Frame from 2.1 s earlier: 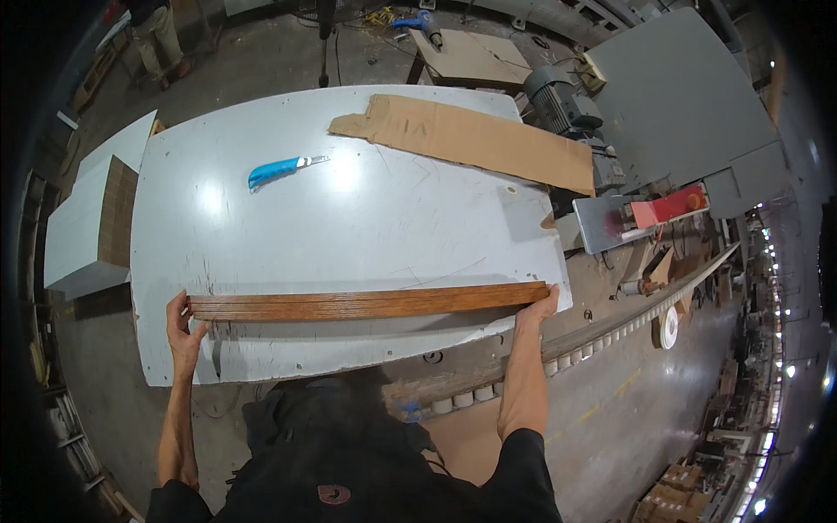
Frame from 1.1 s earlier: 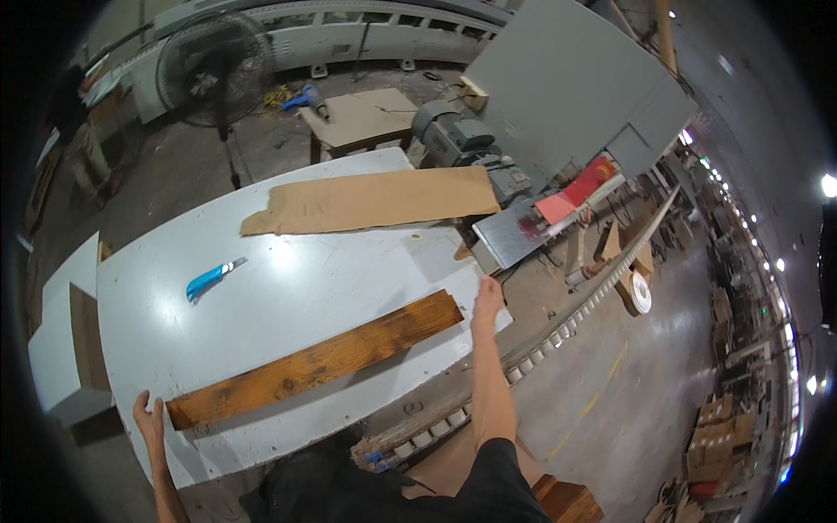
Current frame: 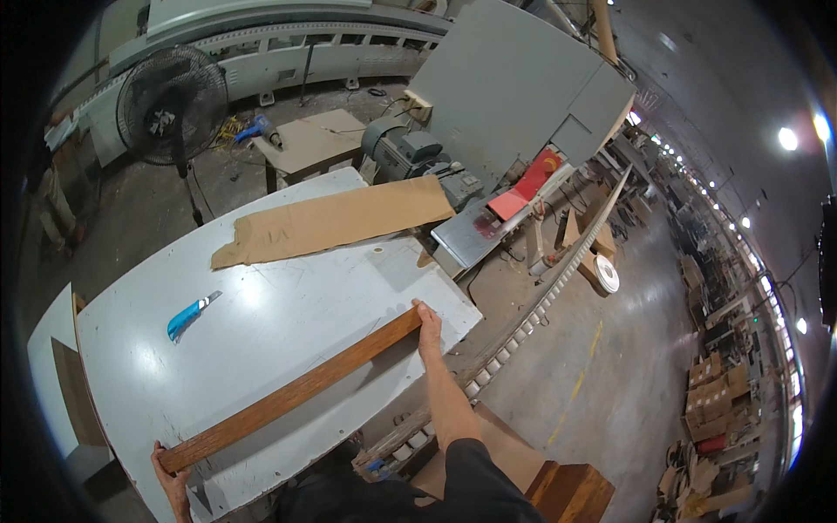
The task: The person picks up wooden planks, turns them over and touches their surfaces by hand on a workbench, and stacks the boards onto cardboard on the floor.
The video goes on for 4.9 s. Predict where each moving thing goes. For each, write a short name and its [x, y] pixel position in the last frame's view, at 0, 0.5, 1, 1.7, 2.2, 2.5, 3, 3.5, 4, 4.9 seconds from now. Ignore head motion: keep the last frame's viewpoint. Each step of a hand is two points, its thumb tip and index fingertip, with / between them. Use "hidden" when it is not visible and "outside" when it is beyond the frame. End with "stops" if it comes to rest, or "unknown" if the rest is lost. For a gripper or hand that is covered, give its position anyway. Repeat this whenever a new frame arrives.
bundle of brown wooden planks: [298, 391] [295, 400] [379, 465] [529, 498] [541, 487] [525, 493] hidden hidden hidden [525, 506]
left hand: [185, 467]/[163, 446] [179, 465]/[155, 438] [215, 445]/[197, 366] [592, 434]/[590, 399] [589, 438]/[584, 428] [567, 444]/[564, 436] [556, 442]/[555, 442] [557, 441]/[556, 440] [560, 448]/[557, 446] [535, 449]/[530, 446]
right hand: [422, 304]/[415, 301] [444, 307]/[425, 308] [579, 474]/[567, 465] outside outside outside outside outside outside [457, 510]/[456, 511]

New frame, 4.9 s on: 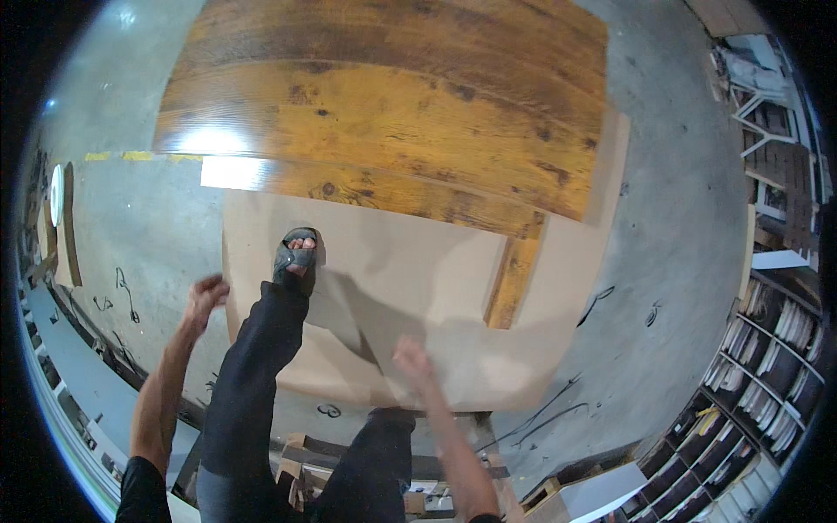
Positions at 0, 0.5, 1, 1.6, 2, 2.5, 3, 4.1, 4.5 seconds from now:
left hand: [223, 286]/[227, 283] [294, 483]/[288, 471] [331, 516]/[322, 503] outside outside outside outside outside outside
right hand: [411, 355]/[413, 346] [495, 460]/[494, 445] [513, 455]/[510, 452] [495, 472]/[490, 460] [490, 461]/[485, 447] [509, 460]/[510, 460] [494, 461]/[495, 453] outside outside

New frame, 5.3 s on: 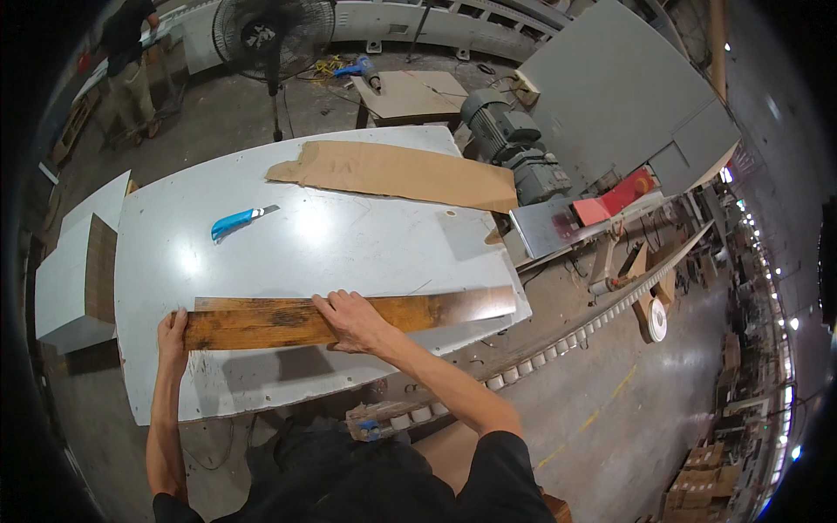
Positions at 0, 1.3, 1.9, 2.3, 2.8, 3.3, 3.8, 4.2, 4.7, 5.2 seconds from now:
brown wood-grain plank: [347, 319] [343, 316] [350, 314] [346, 315] [351, 317] [351, 317] [350, 312] [365, 314] [306, 325] [306, 325]
brown wood-grain plank: hidden hidden hidden hidden hidden hidden [584, 212] [584, 212] [561, 213] [538, 214]
left hand: [184, 309]/[193, 317] [204, 298]/[194, 289] [277, 336]/[276, 295] [273, 336]/[275, 293] [192, 302]/[173, 291] [192, 303]/[181, 312] [202, 312]/[184, 293] [264, 314]/[252, 293] [411, 265]/[402, 258] [434, 237]/[434, 236]
right hand: [338, 343]/[318, 295] [454, 296]/[483, 285] [451, 302]/[476, 287] [453, 314]/[484, 288] [464, 322]/[484, 295] [466, 324]/[480, 308] [504, 278]/[515, 266] [529, 222]/[541, 210] [533, 226]/[546, 215] [492, 234]/[500, 215]

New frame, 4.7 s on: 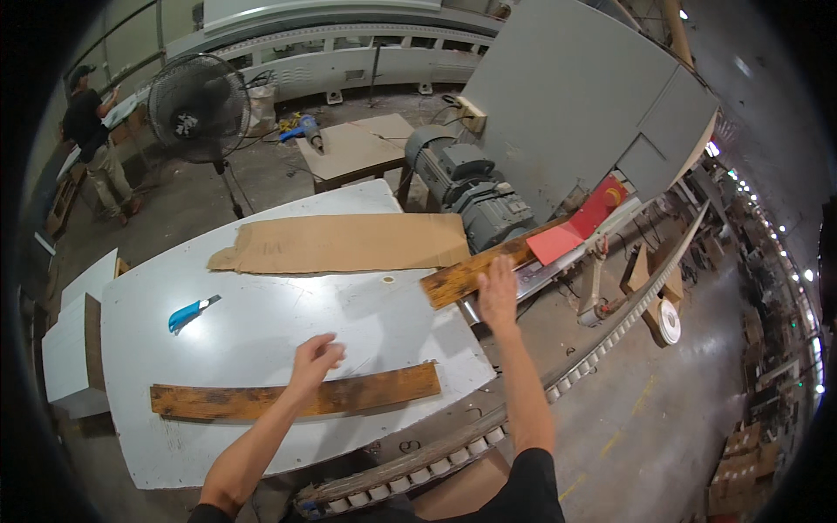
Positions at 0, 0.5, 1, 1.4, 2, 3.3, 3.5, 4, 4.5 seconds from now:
brown wood-grain plank: [497, 263] [445, 283] [272, 402] [181, 425] [237, 402] [294, 380] [306, 384] [300, 371] [301, 376]
left hand: [337, 348]/[333, 338] [356, 315]/[361, 311] [163, 438]/[162, 416] [152, 419]/[141, 400] [153, 400]/[145, 393] [160, 372]/[162, 371] [175, 375]/[175, 373] [171, 367]/[168, 362] [167, 375]/[162, 368]
right hand: [480, 275]/[495, 258] [424, 300]/[432, 275] [390, 363]/[389, 331] [357, 399]/[329, 387] [355, 379]/[355, 355] [409, 358]/[425, 361] [416, 359]/[430, 364] [408, 354]/[413, 353] [409, 357]/[416, 354]

